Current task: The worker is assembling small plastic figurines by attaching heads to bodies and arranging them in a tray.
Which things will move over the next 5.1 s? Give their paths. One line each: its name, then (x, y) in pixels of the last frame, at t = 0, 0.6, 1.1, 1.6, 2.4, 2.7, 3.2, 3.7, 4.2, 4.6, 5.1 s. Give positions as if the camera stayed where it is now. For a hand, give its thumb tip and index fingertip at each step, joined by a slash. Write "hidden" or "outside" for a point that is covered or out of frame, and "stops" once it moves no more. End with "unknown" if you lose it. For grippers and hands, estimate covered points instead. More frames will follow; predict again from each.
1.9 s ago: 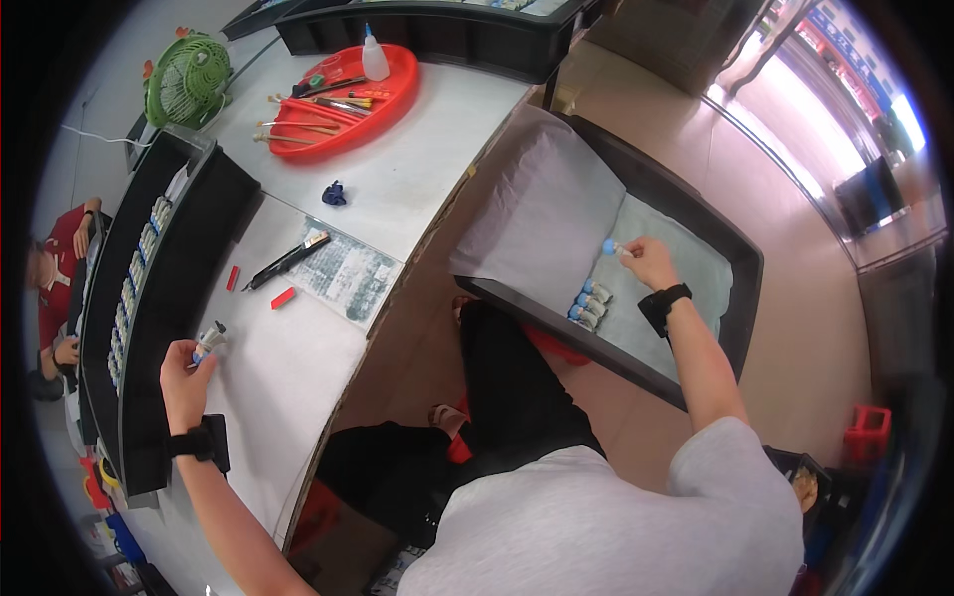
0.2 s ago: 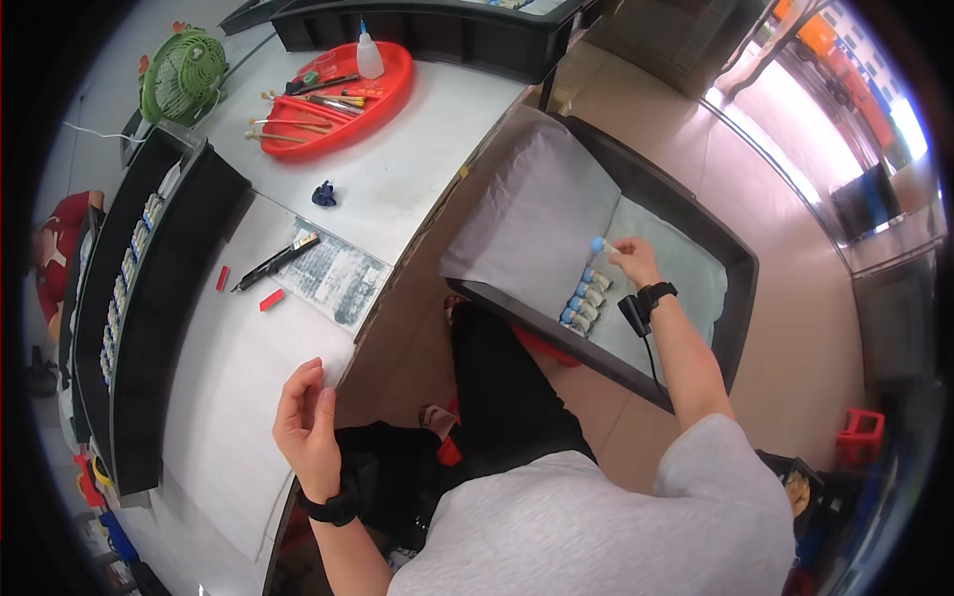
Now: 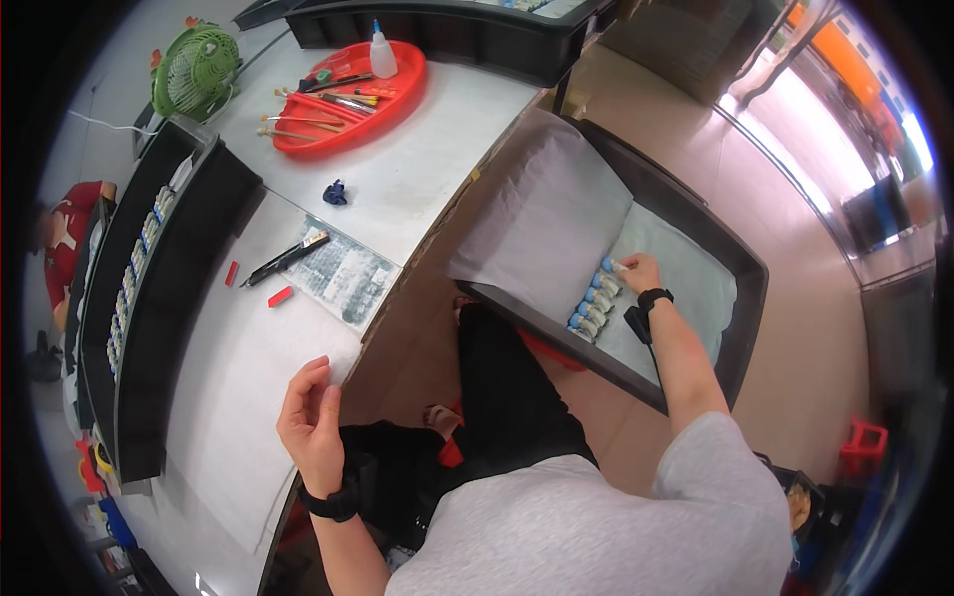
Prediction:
bunch of three blue-haired figurines: hidden hidden hidden hidden hidden hidden (158, 231) (158, 231) (184, 222) (186, 221) (157, 338)
left hand: (332, 390)/(325, 371) (351, 386)/(342, 368) (297, 438)/(284, 420) (252, 472)/(235, 459) (318, 442)/(289, 431) (353, 425)/(294, 399) (337, 464)/(296, 446) (347, 502)/(322, 483) (252, 529)/(239, 513) (187, 489)/(176, 471) (145, 320)/(141, 287)
right hand: (617, 274)/(621, 265) (592, 221)/(596, 203) (306, 364)/(296, 354) (309, 363)/(302, 350) (315, 296)/(312, 279) (305, 337)/(298, 323) (306, 330)/(312, 325) (148, 179)/(135, 173) (209, 227)/(178, 228) (207, 227)/(176, 225) (184, 332)/(143, 333)

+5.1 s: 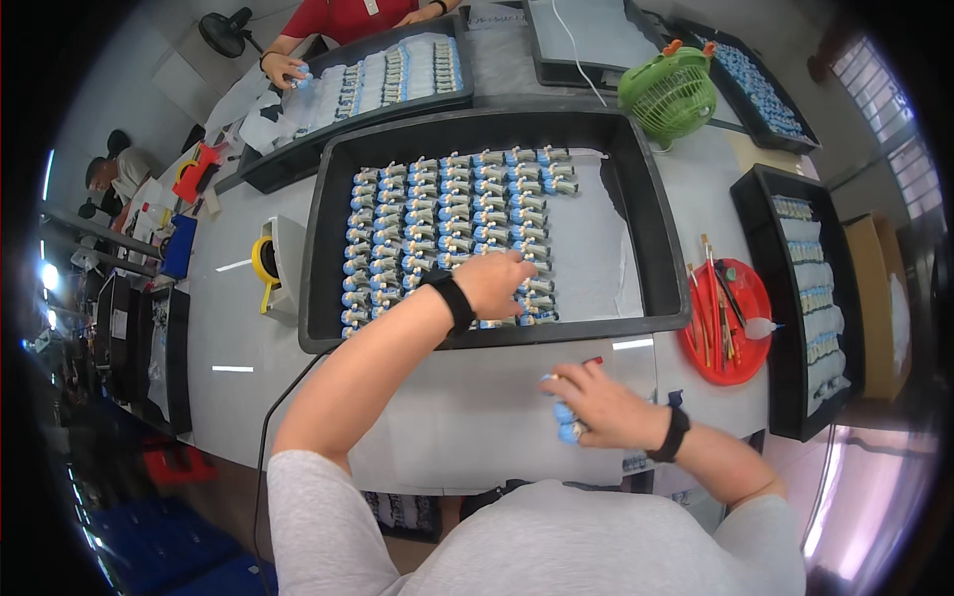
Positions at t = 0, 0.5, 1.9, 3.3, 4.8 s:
bunch of three blue-haired figurines: (571, 417) (550, 403) stops
bunch of four blue-haired figurines: (535, 295) (542, 294) (546, 275) (466, 399) (470, 405)
small bunch of blue-haired figurines: (559, 179) (559, 179) (559, 179) (564, 180) (590, 431)
left hand: (514, 310)/(528, 274) (540, 327)/(558, 283) (549, 325)/(555, 275) (483, 438)/(482, 406) (534, 225)/(550, 192)
right hand: (581, 421)/(548, 380) (590, 384)/(584, 360) (524, 425)/(523, 416) (572, 198)/(553, 160) (600, 449)/(582, 428)

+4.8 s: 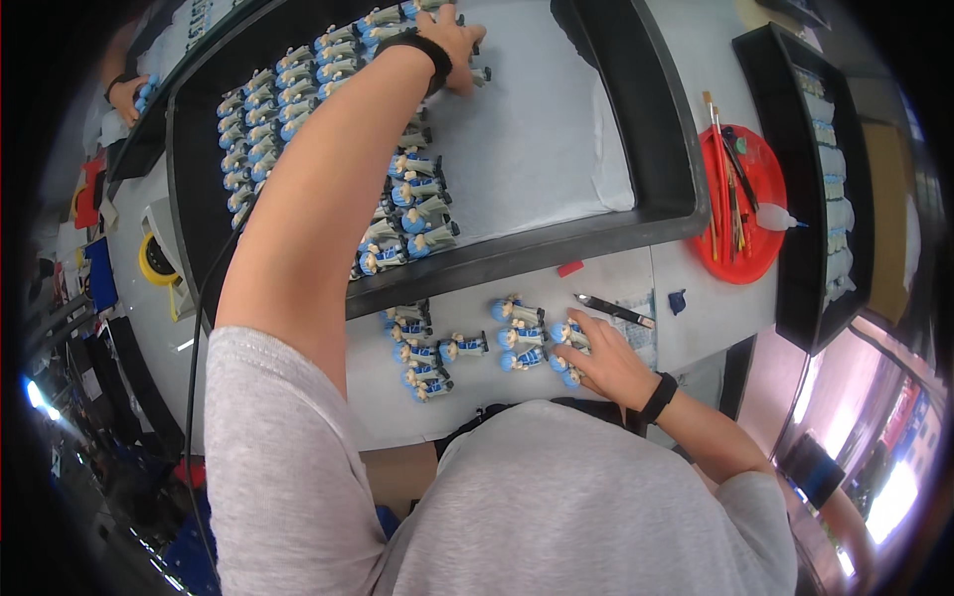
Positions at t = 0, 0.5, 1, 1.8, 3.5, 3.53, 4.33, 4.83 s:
pair of blue-haired figurines: (468, 63) (460, 48) (350, 391) (370, 357) stops
small bunch of blue-haired figurines: hidden hidden (462, 81) (499, 93) (523, 338) stops
handful of blue-haired figurines: (426, 218) (426, 218) (426, 218) (427, 213) (423, 335) stops
blue-haired figurine: hidden hidden (425, 5) (425, 5) (438, 23) (429, 29) hidden hidden
bunch of three blue-haired figurines: hidden hidden hidden (380, 118) (380, 118) (380, 118) (390, 121) (409, 95)
left hand: (455, 90)/(472, 43) (439, 66)/(446, 20) (359, 398)/(351, 372) (410, 243)/(419, 176) (453, 387)/(451, 364) (458, 383)/(457, 362) (443, 396)/(439, 375) (468, 423)/(442, 392)
right hand: (586, 370)/(561, 351) (608, 220)/(591, 187) (484, 152)/(444, 75) (521, 111)/(480, 80) (446, 33)/(448, 18) (434, 44)/(437, 28) (436, 131)/(385, 100) (442, 118)/(406, 64)

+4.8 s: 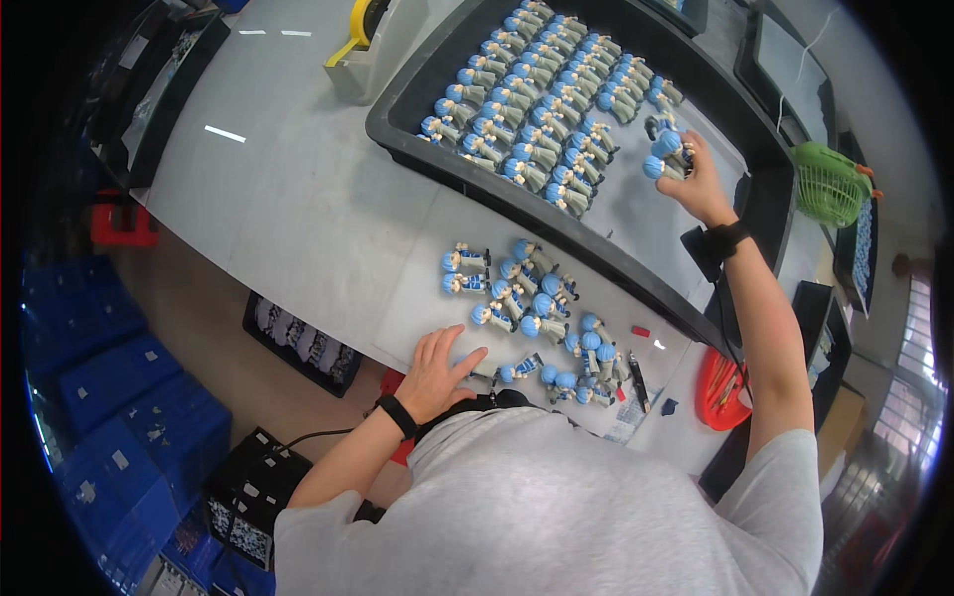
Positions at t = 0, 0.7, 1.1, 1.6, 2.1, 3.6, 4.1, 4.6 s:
bunch of three blue-haired figurines: (669, 155) (495, 345) (500, 342) (500, 342) (500, 342) hidden hidden hidden
blue-haired figurine: (629, 147) (629, 147) (629, 147) (633, 174) (666, 285) (605, 153) (594, 326) (588, 339)
left hand: (474, 392)/(487, 348) (497, 384)/(463, 310) (500, 361)/(475, 308) (455, 357)/(436, 319) (438, 369)/(442, 352) (505, 309)/(511, 291) (612, 356)/(632, 350) (608, 380)/(625, 373)
right hand: (660, 182)/(670, 135) (513, 365)/(489, 332) (621, 240)/(617, 205) (639, 190)/(643, 184) (687, 341)/(708, 320) (645, 191)/(656, 169) (636, 436)/(666, 409) (620, 452)/(655, 435)

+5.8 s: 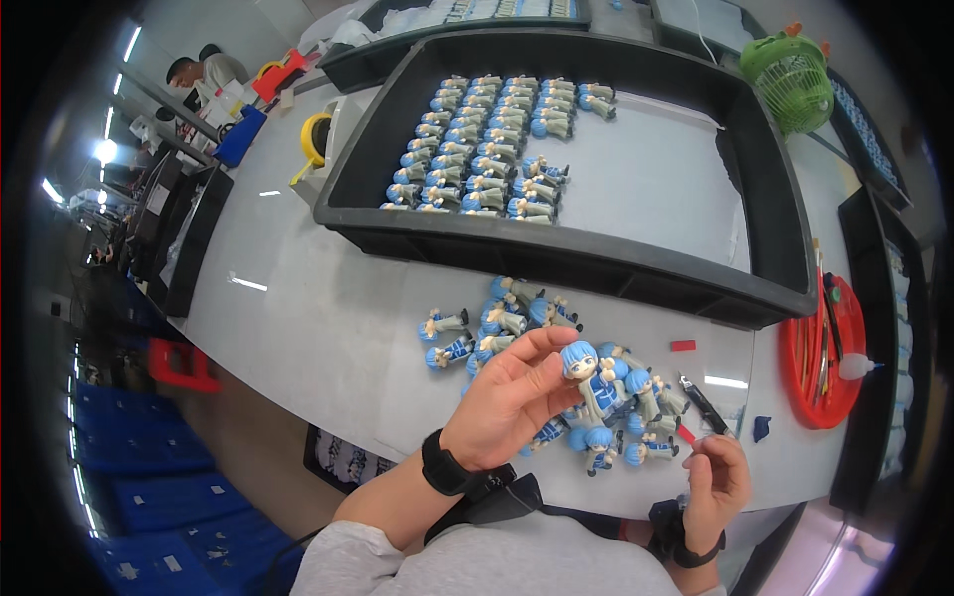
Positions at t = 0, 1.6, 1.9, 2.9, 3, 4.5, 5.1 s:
blue-haired figurine: (593, 380) (396, 440) (420, 415) (494, 460) (553, 489) (729, 549) (709, 541)
left hand: (555, 355)/(574, 335) (391, 416)/(402, 398) (396, 407)/(409, 392) (463, 448)/(482, 429) (523, 470)/(545, 452) (617, 541)/(635, 525) (619, 547)/(636, 539)
right hand: (694, 458)/(706, 443) (625, 472)/(613, 475) (637, 478)/(632, 477) (557, 521)/(555, 499) (568, 521)/(563, 494) (721, 553)/(729, 552) (710, 544)/(713, 544)

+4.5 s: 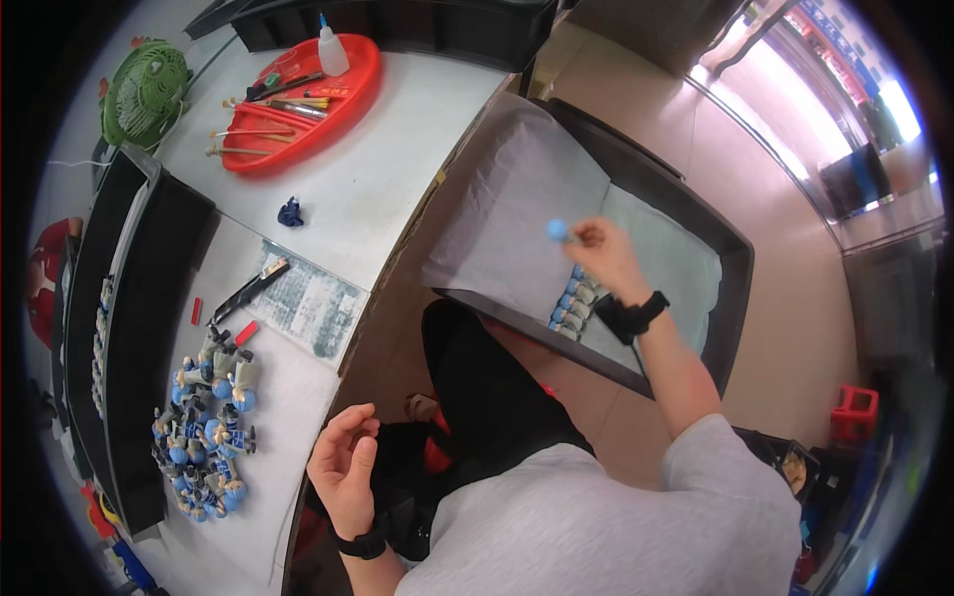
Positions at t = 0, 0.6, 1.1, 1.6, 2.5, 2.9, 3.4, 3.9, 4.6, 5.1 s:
blue-haired figurine: (568, 234) (593, 247) (598, 248) (598, 248) (598, 248) (598, 248) (598, 248) hidden hidden hidden
blue-haired figurine: (244, 384) (244, 384) (246, 381) (320, 396) (383, 417) (595, 199) (603, 234) hidden hidden hidden
blue-haired figurine: (228, 435) (228, 435) (228, 435) (228, 435) (228, 435) (228, 435) (233, 423) (367, 390) (339, 413) hidden
left hand: (376, 440)/(361, 411) (378, 442)/(374, 418) (245, 402)/(230, 392) (315, 428)/(283, 405) (350, 436)/(347, 409) (218, 466)/(213, 430) (229, 447)/(211, 420) (331, 403)/(329, 369) (316, 461)/(306, 435) (273, 527)/(252, 492)
right hand: (566, 247)/(572, 235) (595, 247)/(599, 242) (564, 206)/(562, 195) (340, 386)/(322, 368) (397, 409)/(378, 402) (597, 214)/(600, 196) (604, 239)/(608, 231) (572, 211)/(567, 205) (363, 391)/(342, 393) (297, 484)/(286, 477)

